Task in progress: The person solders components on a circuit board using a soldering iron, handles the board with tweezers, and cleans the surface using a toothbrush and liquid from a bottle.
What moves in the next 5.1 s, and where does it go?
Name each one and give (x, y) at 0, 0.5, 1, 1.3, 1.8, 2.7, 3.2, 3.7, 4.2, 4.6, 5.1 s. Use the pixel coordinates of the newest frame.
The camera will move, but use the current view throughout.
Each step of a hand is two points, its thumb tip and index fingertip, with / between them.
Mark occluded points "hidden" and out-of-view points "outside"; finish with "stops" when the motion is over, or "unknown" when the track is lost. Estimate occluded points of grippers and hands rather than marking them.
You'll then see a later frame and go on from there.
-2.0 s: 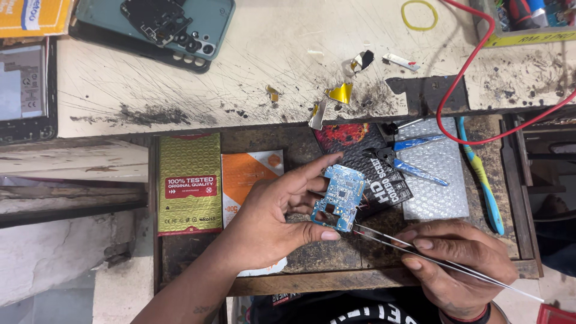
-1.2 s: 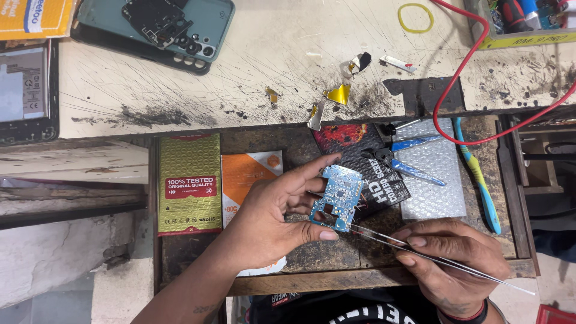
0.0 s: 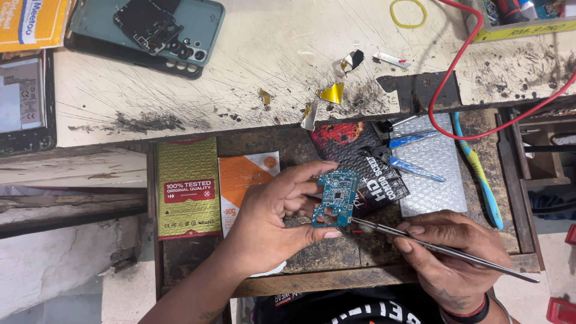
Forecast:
small blue circuit board: (337, 199) (336, 196) (333, 192) (331, 190) (332, 189) (315, 201) (325, 205) stops
long metal tweezers: (443, 250) (440, 251) (462, 262) (448, 259) (447, 255) (427, 219) (394, 225) (396, 223) (392, 226) (398, 224) (383, 217)
left hand: (337, 236)/(333, 164) (339, 232)/(333, 165) (338, 231)/(327, 158) (334, 231)/(327, 155) (334, 233)/(325, 153) (317, 233)/(308, 171) (319, 238)/(317, 174) (321, 241)/(312, 176) (317, 245)/(318, 178) (310, 241)/(321, 179) (308, 230)/(315, 171)
right hand: (399, 234)/(418, 228) (398, 230)/(419, 227) (429, 251)/(445, 238) (420, 253)/(436, 238) (419, 248)/(435, 236) (444, 246)/(444, 214) (425, 242)/(416, 223) (413, 242)/(413, 223) (404, 246)/(408, 227) (416, 238)/(411, 224) (374, 249)/(373, 212)

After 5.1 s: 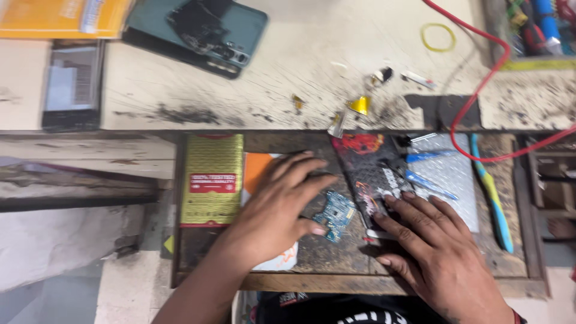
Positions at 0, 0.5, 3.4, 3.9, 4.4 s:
blue and yellow-green toothbrush: (490, 191) (490, 191) (436, 206) outside outside
left hand: (321, 232)/(332, 175) (319, 235)/(338, 197) unknown
right hand: (385, 255)/(386, 218) (383, 235)/(385, 218) (474, 248)/(480, 232) outside outside

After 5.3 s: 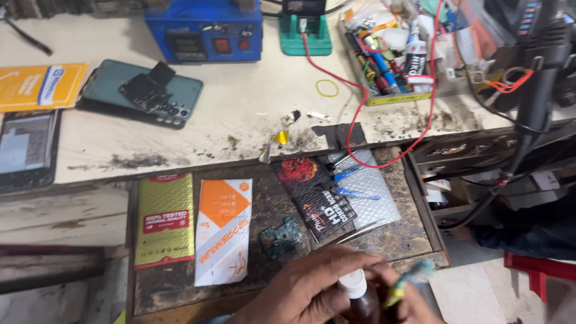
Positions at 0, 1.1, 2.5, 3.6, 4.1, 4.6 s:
blue and yellow-green toothbrush: (396, 294) (370, 289) (368, 256) (389, 279) (384, 278) (383, 276)
brown bottle: (362, 306) (330, 267) (317, 266) (359, 208) (361, 203) (360, 200)
white bottle cap: (352, 283) (294, 263) (232, 222) stops
left hand: (348, 302)/(363, 257) (320, 257)/(295, 245) (343, 286)/(310, 230) (329, 223)/(361, 189) (343, 220)/(366, 186) (345, 218)/(366, 187)
right hand: (389, 318)/(364, 268) (333, 288)/(342, 256) (341, 291)/(340, 241) (399, 283)/(366, 263) (396, 279)/(362, 262) (395, 278)/(361, 261)

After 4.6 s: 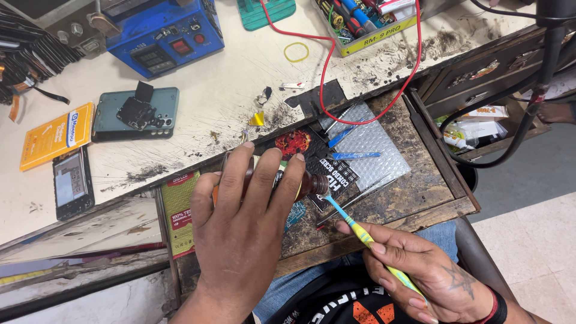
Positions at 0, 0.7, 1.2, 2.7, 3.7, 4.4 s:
blue and yellow-green toothbrush: (369, 242) (367, 241) (366, 242) (364, 243) (383, 222) (358, 229)
brown bottle: (275, 179) (272, 176) (271, 175) (264, 172) (176, 59) (197, 107)
left hand: (279, 197)/(293, 161) (279, 194)/(293, 161) (282, 192)/(292, 161) (288, 190)/(295, 163) (198, 72)/(149, 48) (262, 240)/(252, 196)
right hand: (378, 243)/(348, 228) (376, 242)/(347, 229) (376, 243)/(346, 230) (373, 244)/(342, 230) (395, 241)/(371, 218) (365, 243)/(356, 212)

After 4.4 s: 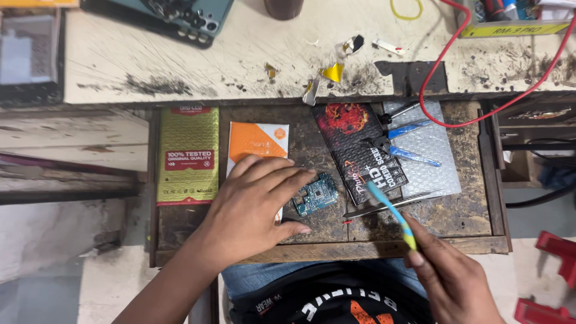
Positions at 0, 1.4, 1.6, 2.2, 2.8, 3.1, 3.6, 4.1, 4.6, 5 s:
small blue circuit board: (317, 195) (323, 203) (332, 198) (330, 202) (331, 200) (327, 202) stops
blue and yellow-green toothbrush: (409, 239) (362, 217) (357, 236) (364, 222) (372, 233) (369, 236) (360, 213) (370, 232) (360, 214) (360, 222)
left hand: (313, 230)/(314, 170) (297, 211)/(296, 177) (299, 213)/(299, 178) (301, 213)/(299, 177) (300, 213)/(298, 181) (298, 212)/(298, 181) (303, 212)/(302, 181) stops
right hand: (414, 257)/(413, 221) (392, 255)/(367, 222) (385, 263)/(360, 230) (384, 252)/(361, 219) (396, 265)/(374, 229) (396, 263)/(368, 224) (398, 258)/(370, 221) (394, 267)/(370, 225) (401, 261)/(372, 220) (398, 261)/(369, 223)

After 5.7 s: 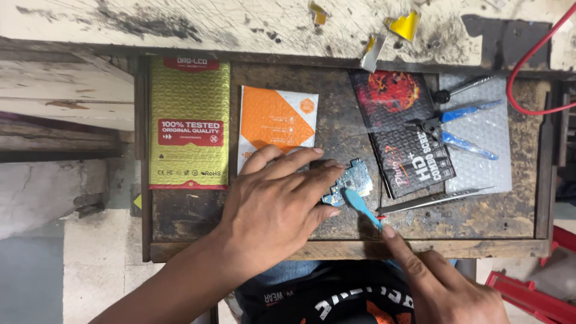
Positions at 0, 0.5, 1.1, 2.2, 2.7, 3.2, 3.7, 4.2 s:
blue and yellow-green toothbrush: (383, 229) (370, 208) (376, 219) (374, 202) (373, 204) (380, 210) (397, 204) (516, 190)
left hand: (335, 210)/(335, 168) (336, 215)/(339, 163) (336, 215)/(337, 164) (335, 217)/(337, 161) (334, 217)/(334, 156) (335, 215)/(337, 158) (337, 215)/(337, 165) (340, 222)/(339, 163)
right hand: (414, 268)/(387, 222) (410, 260)/(384, 217) (420, 272)/(389, 228) (412, 253)/(388, 209) (407, 256)/(382, 204) (415, 257)/(392, 213) (428, 259)/(410, 215) (511, 233)/(516, 200)

